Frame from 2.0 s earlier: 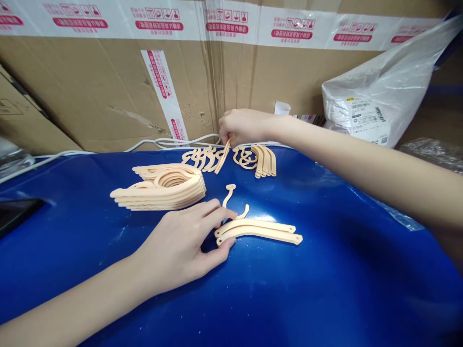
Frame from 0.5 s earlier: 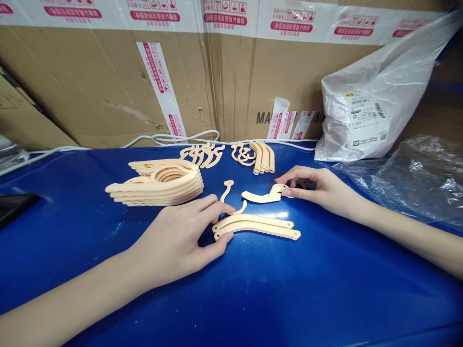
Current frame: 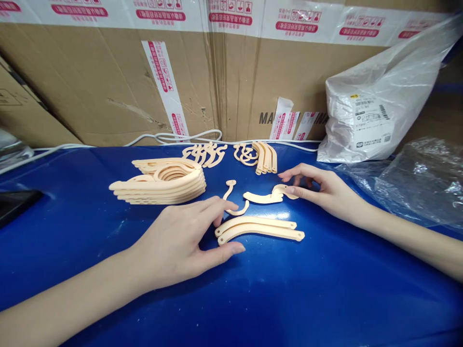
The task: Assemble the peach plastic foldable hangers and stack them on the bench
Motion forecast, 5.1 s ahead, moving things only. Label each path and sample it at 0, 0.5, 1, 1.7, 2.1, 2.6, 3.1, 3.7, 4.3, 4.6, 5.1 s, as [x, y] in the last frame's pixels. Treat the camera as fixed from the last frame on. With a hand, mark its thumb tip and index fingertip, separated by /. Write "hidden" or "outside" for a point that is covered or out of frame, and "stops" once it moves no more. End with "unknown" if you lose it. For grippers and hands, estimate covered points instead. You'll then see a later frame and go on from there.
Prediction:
peach plastic hanger hook: [226, 200] [226, 201] [223, 191] [238, 206] [244, 191] [269, 168] [270, 172] [272, 170] [271, 179] stops
peach plastic long hanger arm: [260, 229] [260, 229] [260, 229] [260, 229] [260, 229] [261, 227] [271, 249] [286, 266] [197, 230] [211, 233] [212, 237]
left hand: [237, 239]/[237, 215] [217, 211]/[225, 211] [224, 209]/[231, 205] [236, 228]/[242, 227] [236, 225]/[243, 213] [235, 234]/[227, 235] [236, 242]/[228, 246] [243, 241]/[237, 240] [220, 193]/[215, 228] [234, 232]/[231, 234] [234, 239]/[230, 246]
right hand: [286, 190]/[280, 181] [292, 182]/[284, 180] [292, 186]/[282, 185] [245, 191]/[241, 193] [259, 194]/[271, 199] [258, 197]/[266, 206] [259, 189]/[259, 209] [259, 194]/[257, 204] [260, 206]/[258, 199] [261, 207]/[258, 199] [260, 206]/[265, 193]

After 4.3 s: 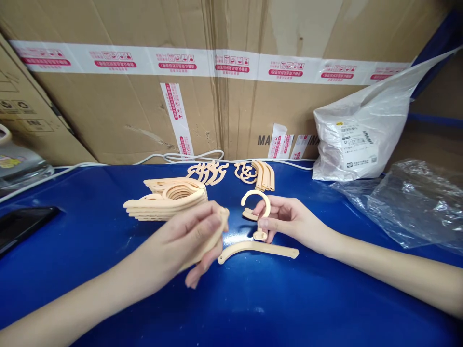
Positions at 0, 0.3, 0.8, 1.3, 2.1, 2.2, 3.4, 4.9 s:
peach plastic hanger hook: [266, 200] [266, 202] [267, 201] [268, 206] [272, 204] [272, 205] [264, 215] [268, 205]
peach plastic long hanger arm: [203, 245] [213, 248] [214, 252] [233, 249] [233, 252] [233, 254] [187, 238] [233, 245]
left hand: [223, 214]/[218, 244] [234, 247]/[231, 249] [234, 254]/[230, 261] [244, 259]/[248, 245] [237, 260]/[252, 242] [238, 261]/[253, 243] [230, 260]/[261, 247] [232, 254]/[255, 231]
right hand: [256, 224]/[255, 218] [257, 225]/[255, 218] [256, 225]/[261, 212] [258, 234]/[258, 210] [262, 227]/[261, 206] [262, 228]/[259, 206] [258, 238]/[243, 209] [262, 224]/[253, 197]

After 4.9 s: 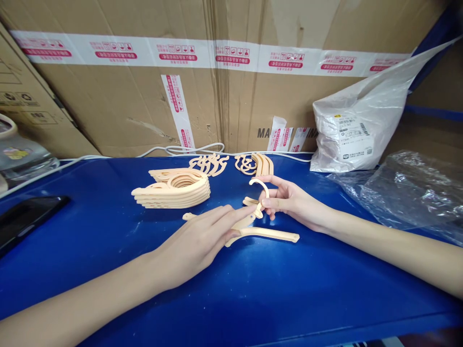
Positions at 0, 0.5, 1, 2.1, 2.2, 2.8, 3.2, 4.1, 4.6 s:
peach plastic hanger hook: [266, 189] [265, 189] [264, 194] [267, 192] [267, 193] [266, 193] [266, 192] [267, 201] [244, 193]
peach plastic long hanger arm: [235, 223] [236, 225] [235, 228] [236, 226] [236, 226] [236, 226] [236, 226] [172, 224] [213, 240]
left hand: [234, 229]/[255, 210] [234, 230]/[256, 211] [235, 233]/[254, 219] [235, 229]/[249, 216] [236, 228]/[250, 216] [236, 231]/[250, 218] [237, 230]/[250, 217] [239, 229]/[238, 235] [238, 218]/[233, 227]
right hand: [261, 205]/[253, 183] [259, 209]/[250, 179] [257, 211]/[247, 187] [257, 209]/[247, 185] [258, 210]/[248, 184] [259, 206]/[248, 184] [257, 207]/[248, 184] [254, 224]/[246, 190] [251, 241]/[260, 227]

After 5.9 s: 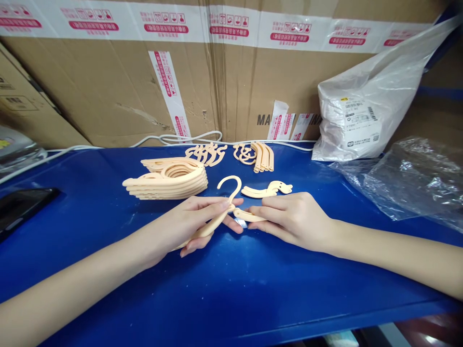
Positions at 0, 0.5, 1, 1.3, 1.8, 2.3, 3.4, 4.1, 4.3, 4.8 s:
peach plastic hanger hook: [238, 182] [241, 184] [239, 184] [241, 184] [241, 178] [241, 178] [249, 193] [250, 179] [258, 169] [261, 174]
peach plastic long hanger arm: [203, 232] [200, 237] [197, 242] [198, 243] [199, 240] [200, 239] [217, 230] [245, 231] [244, 219] [252, 209]
peach plastic long hanger arm: [257, 218] [255, 219] [254, 221] [253, 225] [254, 224] [254, 223] [258, 206] [259, 174] [269, 160] [267, 159]
left hand: [235, 201]/[243, 199] [240, 206]/[248, 206] [240, 210]/[248, 211] [241, 212]/[247, 210] [241, 211]/[247, 205] [243, 212]/[247, 205] [245, 230]/[226, 240] [243, 237]/[246, 225] [241, 224]/[231, 222] [247, 242]/[259, 207]
right hand: [253, 223]/[251, 218] [254, 222]/[251, 215] [251, 227]/[248, 213] [251, 231]/[249, 218] [250, 231]/[248, 217] [250, 229]/[248, 220] [248, 226]/[257, 205] [265, 195]/[263, 201] [274, 187]/[269, 185] [279, 186]/[268, 186]

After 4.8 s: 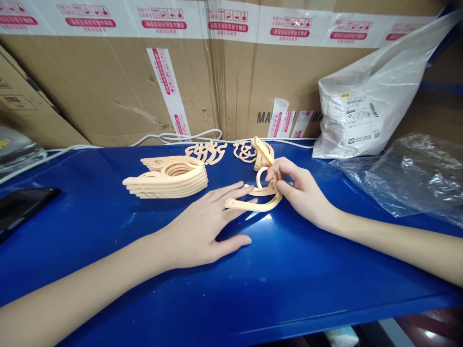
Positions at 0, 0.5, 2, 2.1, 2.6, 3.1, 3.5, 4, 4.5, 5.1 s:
peach plastic hanger hook: [261, 172] [258, 180] [259, 185] [257, 184] [257, 184] [264, 179] [265, 178] [270, 178] [268, 178] [272, 171]
peach plastic long hanger arm: [253, 206] [255, 204] [253, 204] [249, 209] [251, 215] [255, 210] [255, 209] [254, 211] [258, 210] [264, 195]
peach plastic long hanger arm: [267, 156] [263, 161] [255, 181] [259, 181] [262, 177] [271, 169] [270, 167] [274, 169] [273, 167] [278, 160]
peach plastic hanger end clip: [260, 191] [259, 192] [226, 209] [226, 209] [235, 202] [226, 204] [223, 208] [232, 210] [233, 211] [242, 195]
peach plastic hanger end clip: [260, 194] [258, 194] [237, 196] [236, 197] [237, 193] stops
left hand: [249, 239]/[260, 205] [254, 239]/[250, 197] [236, 217]/[237, 196] [234, 215]/[233, 197] [220, 213]/[235, 197] [217, 200]/[232, 194] [232, 207]/[232, 198] [233, 216]/[237, 208] [245, 217]/[234, 211] [255, 200]/[236, 204]
right hand: [279, 184]/[269, 183] [276, 183]/[265, 184] [254, 210]/[256, 200] [254, 214]/[257, 209] [256, 219]/[257, 212] [257, 218]/[251, 198] [256, 215]/[250, 201] [258, 213]/[251, 203] [260, 216]/[249, 201] [262, 201]/[255, 195]

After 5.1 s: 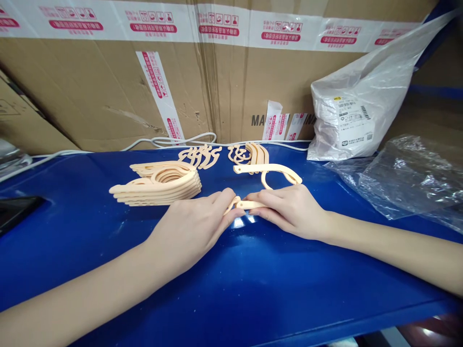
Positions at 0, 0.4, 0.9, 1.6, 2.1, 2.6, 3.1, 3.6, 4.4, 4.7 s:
peach plastic hanger hook: [263, 178] [260, 181] [261, 183] [260, 185] [255, 188] [256, 190] [255, 188] [246, 184] [242, 173] [243, 176]
peach plastic long hanger arm: [255, 204] [252, 211] [253, 215] [253, 217] [252, 217] [251, 217] [250, 218] [255, 215] [260, 233] [259, 234]
peach plastic long hanger arm: [268, 168] [265, 171] [266, 172] [264, 175] [260, 180] [260, 180] [260, 179] [251, 175] [249, 166] [250, 171]
peach plastic hanger end clip: [232, 204] [233, 209] [231, 217] [236, 218] [236, 219] [235, 220] [233, 222] [230, 225] [198, 210] [178, 226]
left hand: [244, 211]/[226, 214] [239, 218]/[221, 217] [239, 223]/[225, 225] [230, 219]/[221, 224] [235, 221]/[224, 211] [232, 220]/[222, 213] [234, 222]/[219, 226] [240, 227]/[228, 224] [226, 255]/[235, 255] [238, 246]/[241, 241]
right hand: [253, 211]/[246, 203] [251, 217]/[247, 208] [253, 221]/[247, 209] [253, 226]/[244, 211] [250, 223]/[243, 216] [249, 223]/[240, 215] [250, 224]/[244, 216] [257, 216]/[252, 208] [258, 184]/[250, 184] [256, 185]/[250, 186]

